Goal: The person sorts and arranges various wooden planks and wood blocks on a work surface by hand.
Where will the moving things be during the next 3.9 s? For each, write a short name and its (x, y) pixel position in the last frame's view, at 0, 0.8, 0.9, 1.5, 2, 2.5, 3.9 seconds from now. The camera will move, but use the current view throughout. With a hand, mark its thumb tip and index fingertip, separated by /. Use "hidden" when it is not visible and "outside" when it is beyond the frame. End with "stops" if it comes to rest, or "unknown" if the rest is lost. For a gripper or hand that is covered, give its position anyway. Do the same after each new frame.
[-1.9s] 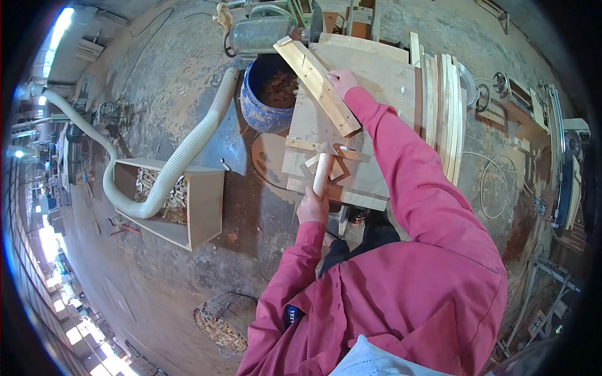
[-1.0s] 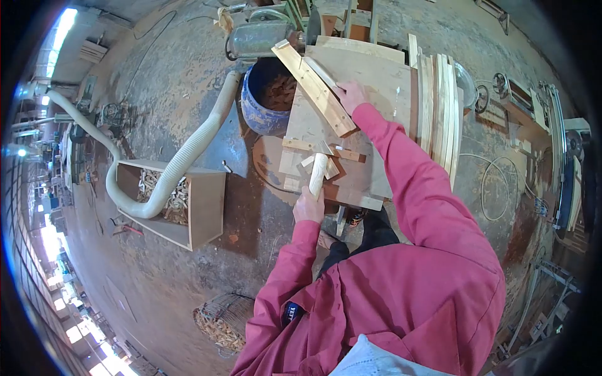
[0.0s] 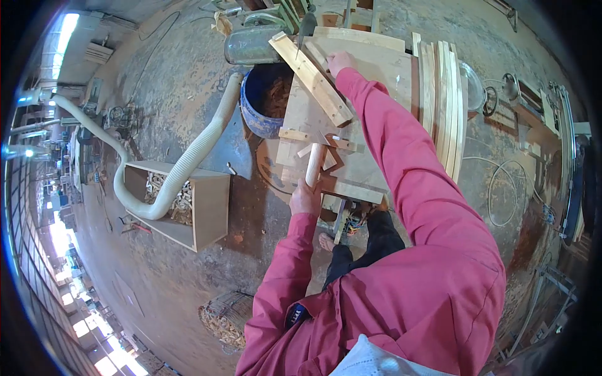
plywood saw sled with angled fence and handle: (344, 113) (340, 109) (340, 109) (338, 111) (328, 130) (335, 150) (341, 146)
pale wooden strip: (319, 55) (302, 52) (301, 51) (310, 55) hidden hidden hidden
left hand: (321, 182)/(307, 187) (319, 182)/(306, 189) (319, 181)/(307, 188) (323, 180)/(311, 184) (310, 202)/(299, 203) (309, 222)/(299, 222) (314, 217)/(299, 221)
right hand: (322, 62)/(326, 60) (306, 58)/(309, 59) (307, 57)/(309, 58) (309, 63)/(319, 60) (348, 34)/(356, 31) (340, 177)/(353, 152) (409, 145)/(414, 133)

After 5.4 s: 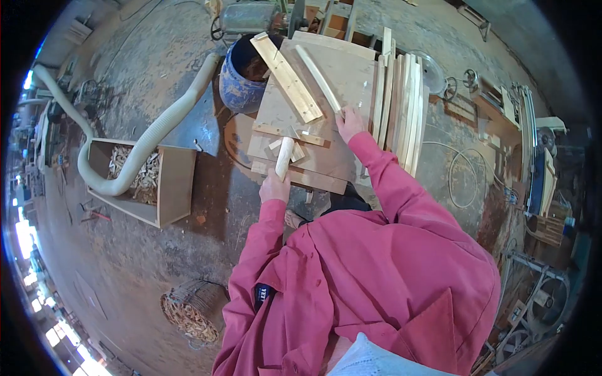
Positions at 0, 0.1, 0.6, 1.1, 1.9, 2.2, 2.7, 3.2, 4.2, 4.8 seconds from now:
plywood saw sled with angled fence and handle: (312, 109) (313, 107) (312, 107) (319, 87) (318, 90) (314, 95) (321, 78) (320, 81) (322, 72) (317, 89)
pale wooden strip: (325, 86) (312, 86) (300, 77) (305, 55) (309, 58) (295, 53) (302, 40) (313, 43) (304, 35) (300, 49)
left hand: (288, 172)/(275, 177) (288, 172)/(275, 176) (288, 170)/(275, 175) (294, 147)/(282, 150) (295, 149)/(281, 154) (292, 157)/(279, 162) (297, 136)/(284, 138) (299, 137)/(285, 142) (302, 127)/(287, 133) (295, 149)/(281, 154)
right hand: (337, 113)/(343, 113) (328, 109)/(334, 107) (305, 91)/(310, 86) (311, 68)/(316, 69) (320, 71)/(320, 72) (307, 66)/(307, 67) (312, 48)/(313, 50) (323, 59)/(325, 57) (311, 40)/(311, 40) (313, 66)/(313, 64)

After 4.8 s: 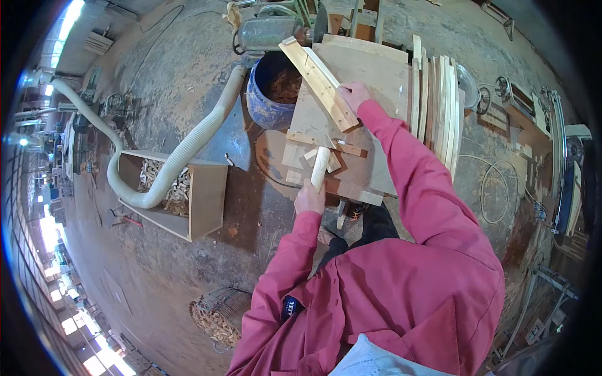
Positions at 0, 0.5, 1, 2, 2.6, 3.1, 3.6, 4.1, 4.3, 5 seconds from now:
plywood saw sled with angled fence and handle: (347, 117) (349, 109) (353, 100) (351, 102) (348, 114) (349, 114) (353, 98) (346, 119) (345, 122) (353, 100)
pale wooden strip: (326, 71) (321, 59) (338, 52) (324, 49) (328, 68) (316, 56) (331, 47) (319, 70) (311, 64) (317, 42)
left hand: (325, 183)/(311, 187) (327, 174)/(314, 178) (331, 162)/(316, 167) (331, 164)/(315, 169) (328, 178)/(312, 182) (326, 180)/(312, 184) (332, 160)/(317, 165) (324, 188)/(310, 193) (322, 193)/(309, 197) (331, 162)/(316, 168)
right hand: (341, 90)/(342, 87) (334, 71)/(334, 71) (348, 65)/(350, 64) (332, 58)/(332, 59) (341, 82)/(345, 80) (324, 68)/(325, 69) (339, 47)/(342, 50) (326, 77)/(330, 78) (316, 71)/(321, 73) (317, 45)/(320, 47)

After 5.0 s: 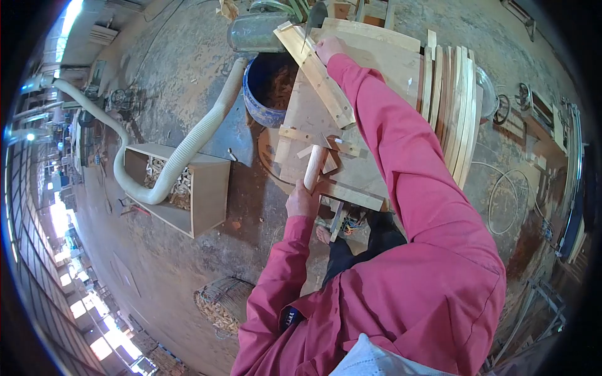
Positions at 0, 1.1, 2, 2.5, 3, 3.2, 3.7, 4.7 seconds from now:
plywood saw sled with angled fence and handle: (350, 113) (341, 149) (338, 155) (337, 149) (347, 124) (351, 110) (345, 132) (351, 111)
tan wooden strip: (427, 92) hidden (378, 121) (335, 103) (336, 83) (337, 69) (338, 87) (343, 70)
left hand: (321, 184)/(306, 188) (310, 218)/(301, 214) (311, 219)/(296, 220) (310, 216)/(296, 218) (317, 193)/(303, 198) (319, 180)/(304, 184) (315, 202)/(300, 204) (321, 180)/(306, 184)
right hand: (311, 46)/(315, 47) (246, 176)/(249, 152) (368, 143)/(376, 130) (332, 124)/(336, 110) (336, 100)/(340, 88) (339, 85)/(342, 74) (346, 113)/(349, 106) (344, 64)/(347, 62)

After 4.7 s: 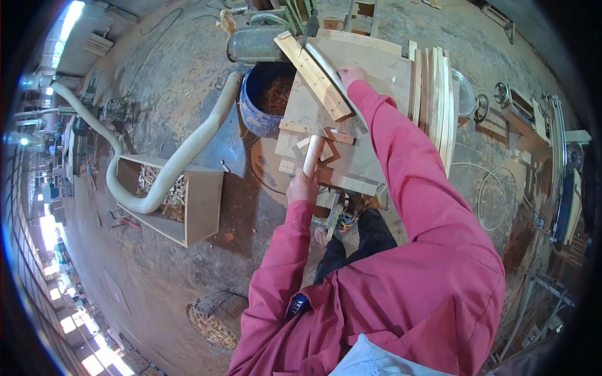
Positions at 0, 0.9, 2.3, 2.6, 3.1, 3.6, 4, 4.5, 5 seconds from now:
plywood saw sled with angled fence and handle: (343, 108) (337, 125) (339, 120) (345, 107) (338, 126) (339, 119) (343, 107) (337, 132) (335, 130)
tan wooden strip: (334, 78) (313, 78) (314, 73) (326, 65) (319, 86) (311, 69) (325, 60) (318, 84) (303, 73)
left hand: (319, 172)/(304, 177) (313, 192)/(300, 195) (314, 189)/(300, 191) (318, 173)/(304, 175) (314, 193)/(299, 198) (315, 187)/(301, 191) (319, 172)/(304, 176) (312, 199)/(298, 203) (312, 200)/(298, 202)
right hand: (336, 70)/(338, 69) (322, 87)/(324, 85) (325, 85)/(325, 83) (332, 69)/(334, 68) (333, 102)/(334, 100) (322, 80)/(322, 79) (335, 70)/(338, 67) (334, 100)/(335, 98) (315, 85)/(316, 85)

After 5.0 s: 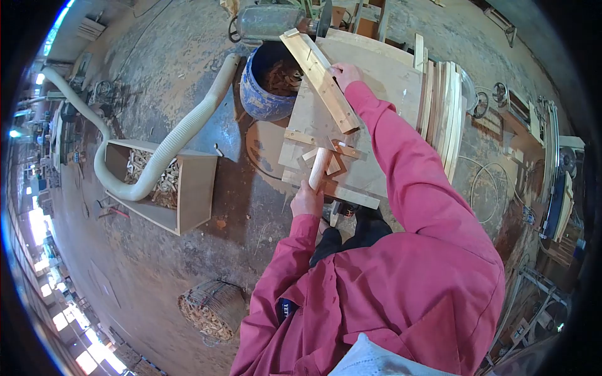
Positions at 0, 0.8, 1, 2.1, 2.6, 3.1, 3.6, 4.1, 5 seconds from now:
plywood saw sled with angled fence and handle: (350, 116) (355, 102) (352, 114) (360, 92) (351, 109) (353, 126) (349, 128) (348, 126) (363, 101)
tan wooden strip: (319, 55) (334, 46) (328, 62) (326, 33) hidden hidden hidden hidden hidden
brownish wooden strip: (428, 105) (428, 105) (428, 105) (428, 105) (428, 105) (428, 105) (404, 132) (340, 98) (362, 70)
left hand: (324, 186)/(308, 188) (328, 169)/(312, 172) (325, 183)/(309, 185) (333, 156)/(316, 161) (323, 173)/(311, 174) (323, 192)/(309, 196) (323, 194)/(307, 198) (322, 192)/(307, 197) (331, 164)/(315, 168)
right hand: (331, 69)/(331, 68) (340, 54)/(344, 56) (334, 72)/(338, 72) (324, 37)/(329, 38) (385, 55)/(387, 52) (354, 131)/(372, 113) (389, 147)/(398, 132) (349, 113)/(352, 104) (368, 81)/(372, 74)

